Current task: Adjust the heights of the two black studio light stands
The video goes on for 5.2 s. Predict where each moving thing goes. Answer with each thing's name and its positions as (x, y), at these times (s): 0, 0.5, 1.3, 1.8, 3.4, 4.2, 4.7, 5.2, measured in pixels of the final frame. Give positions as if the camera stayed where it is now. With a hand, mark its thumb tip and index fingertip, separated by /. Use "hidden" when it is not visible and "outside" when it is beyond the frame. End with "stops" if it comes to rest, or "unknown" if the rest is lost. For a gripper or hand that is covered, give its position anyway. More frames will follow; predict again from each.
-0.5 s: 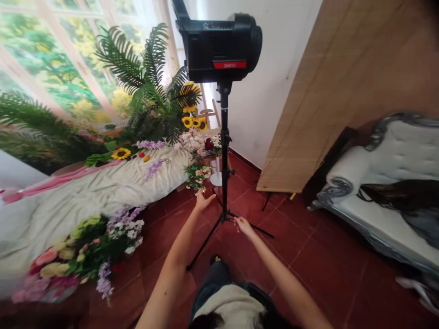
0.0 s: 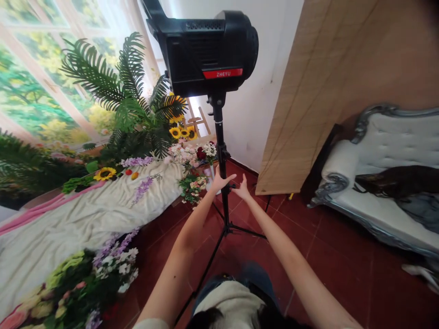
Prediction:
black light stand with ZHEYU studio light: (222, 155) (221, 155) (221, 157) (221, 154) (222, 159) (222, 164) stops
left hand: (232, 174)/(222, 164) (231, 173)/(229, 179) (230, 176)/(228, 179) (229, 175)/(228, 177) (231, 177)/(227, 180) stops
right hand: (231, 188)/(242, 176) (230, 191)/(234, 191) (233, 183)/(236, 187) (231, 186)/(233, 187) (216, 142)/(218, 131) (218, 163)/(220, 155) (236, 173)/(230, 171) (234, 187)/(234, 185)

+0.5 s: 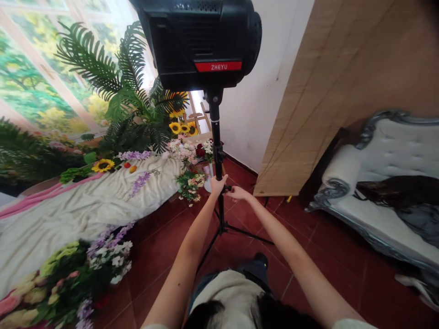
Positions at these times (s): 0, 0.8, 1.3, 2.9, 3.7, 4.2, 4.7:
black light stand with ZHEYU studio light: (217, 155) (218, 157) (218, 154) (218, 160) (218, 165) stops
left hand: (227, 175)/(224, 180) (226, 178)/(224, 180) (225, 176)/(223, 178) (227, 179)/(223, 182) (227, 185)/(223, 182) stops
right hand: (225, 194)/(229, 193) (229, 185)/(232, 190) (226, 189)/(228, 190) (211, 142)/(214, 131) (213, 164)/(215, 156) (231, 176)/(226, 173) (229, 189)/(229, 188)

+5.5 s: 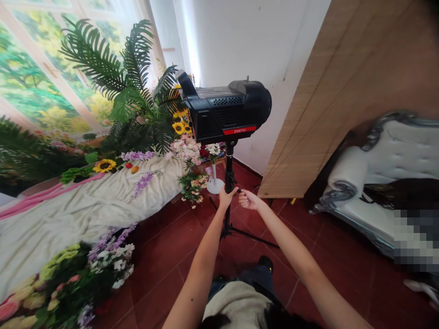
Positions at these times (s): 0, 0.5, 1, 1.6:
right hand: (239, 190)/(242, 195) (240, 189)/(238, 191) (238, 188)/(242, 194) (247, 209)/(250, 214)

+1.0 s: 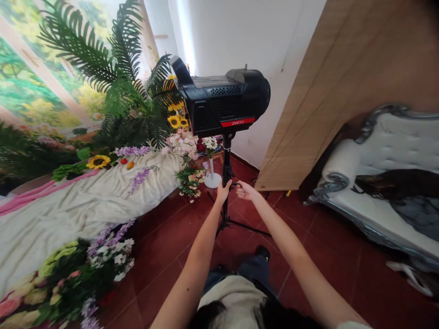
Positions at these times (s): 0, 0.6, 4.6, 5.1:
right hand: (235, 182)/(240, 187) (245, 202)/(247, 207) unknown

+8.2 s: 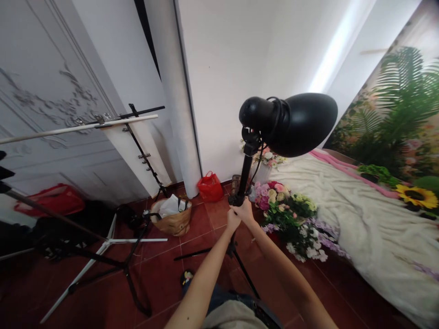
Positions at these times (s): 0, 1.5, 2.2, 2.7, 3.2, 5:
black light stand with dome lamp: (246, 170) (248, 161) stops
right hand: (232, 203)/(237, 198) (240, 189)/(247, 176) (251, 208)/(247, 208) (251, 208)/(251, 204) (249, 211)/(249, 208) unknown

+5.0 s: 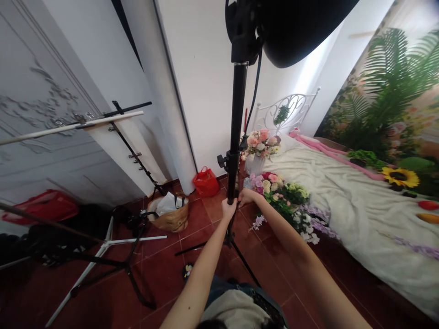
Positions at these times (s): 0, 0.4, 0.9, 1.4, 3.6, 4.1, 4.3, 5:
black light stand with dome lamp: (234, 154) (234, 153) (233, 155) (234, 155) outside hidden hidden hidden

